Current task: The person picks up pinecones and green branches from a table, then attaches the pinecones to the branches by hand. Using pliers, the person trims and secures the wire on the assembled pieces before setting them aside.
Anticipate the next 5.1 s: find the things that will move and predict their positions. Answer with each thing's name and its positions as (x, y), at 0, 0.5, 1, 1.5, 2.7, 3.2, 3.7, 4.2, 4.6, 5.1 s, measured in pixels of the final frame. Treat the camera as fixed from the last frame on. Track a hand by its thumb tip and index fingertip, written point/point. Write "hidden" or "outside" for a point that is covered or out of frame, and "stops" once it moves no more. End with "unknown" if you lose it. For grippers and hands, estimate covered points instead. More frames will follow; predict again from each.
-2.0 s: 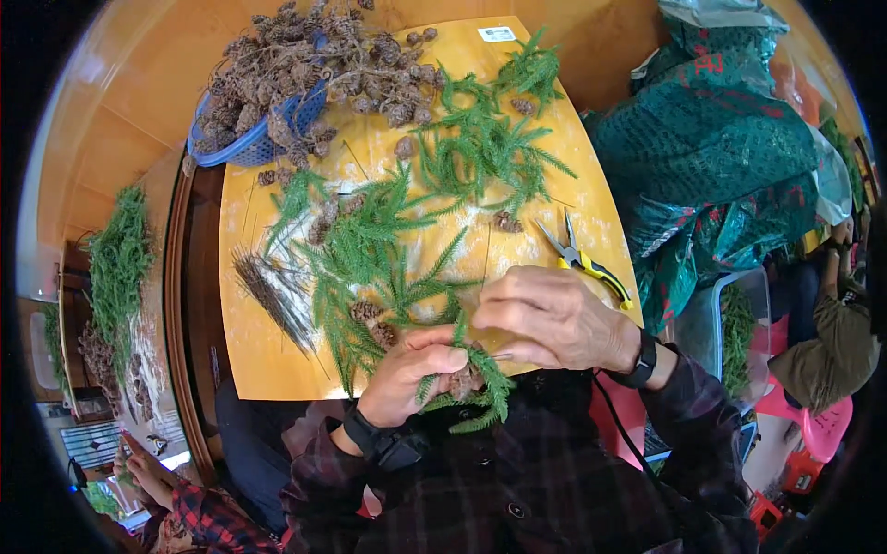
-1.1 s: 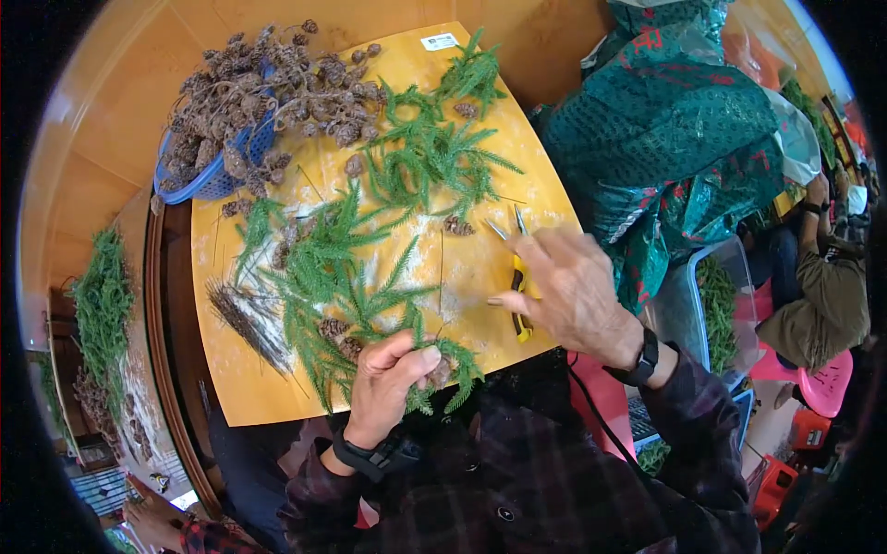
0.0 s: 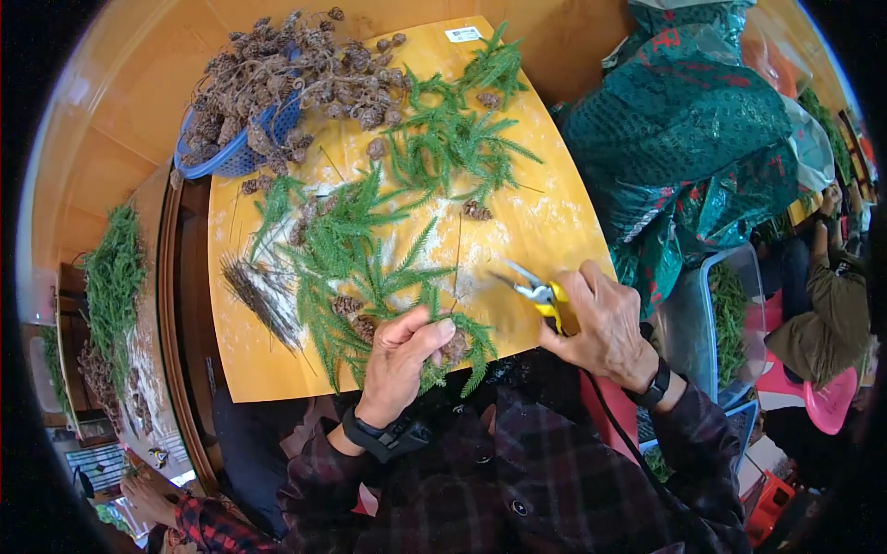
yellow-handled pliers: (545, 295) (520, 306) (512, 305) (515, 318) (508, 330) (507, 330) (558, 251) (549, 243) stops
green sprig with pinecones: (455, 346) (450, 341) (450, 338) (451, 338) (443, 334) (443, 333) (457, 340) (480, 336) (559, 271) hidden
left hand: (445, 323)/(439, 347) (440, 319)/(444, 333) (440, 320)/(449, 324) (448, 322)/(448, 327) (456, 331)/(448, 316) (455, 329)/(448, 317) (443, 325)/(448, 334) (450, 329)/(464, 323) (440, 317)/(454, 296) (472, 338)/(484, 327)
right hand: (551, 317)/(566, 281) (537, 327)/(546, 299) (533, 325)/(537, 295) (531, 339)/(538, 309) (526, 364)/(529, 340) (525, 359)/(528, 339) (558, 282)/(570, 259) (508, 345)/(515, 291) (579, 285)/(578, 262) (737, 299)/(725, 302)

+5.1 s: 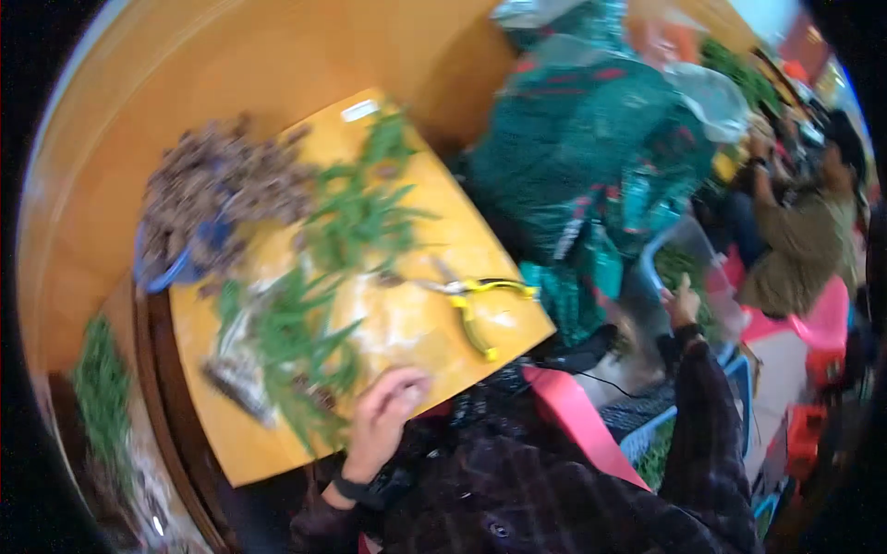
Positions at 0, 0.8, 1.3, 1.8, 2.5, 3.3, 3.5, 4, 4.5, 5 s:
small brown pinecone: (300, 212) (300, 212) (300, 212) (288, 216) (312, 280) (360, 377) (362, 379) (359, 369) (359, 377) (353, 371)
thin dark wire: (383, 319) (383, 319) (383, 319) (383, 319) (357, 329) (360, 347) stops
left hand: (409, 390)/(419, 379) (288, 337)/(275, 313) (289, 248)/(294, 228) (290, 226)/(295, 212) (330, 348)/(353, 339) (347, 364)/(342, 349) (341, 364)/(340, 353) (340, 351)/(352, 350) (356, 366)/(363, 355) (352, 363)/(351, 345)
right hand: (686, 270)/(675, 277) (389, 385)/(389, 374) (392, 382)/(390, 371) (389, 380)/(391, 371) (338, 332)/(331, 318) (351, 352)/(358, 355) (350, 357)/(356, 359) (350, 342)/(354, 340) (353, 343)/(355, 337) (349, 333)/(352, 342)

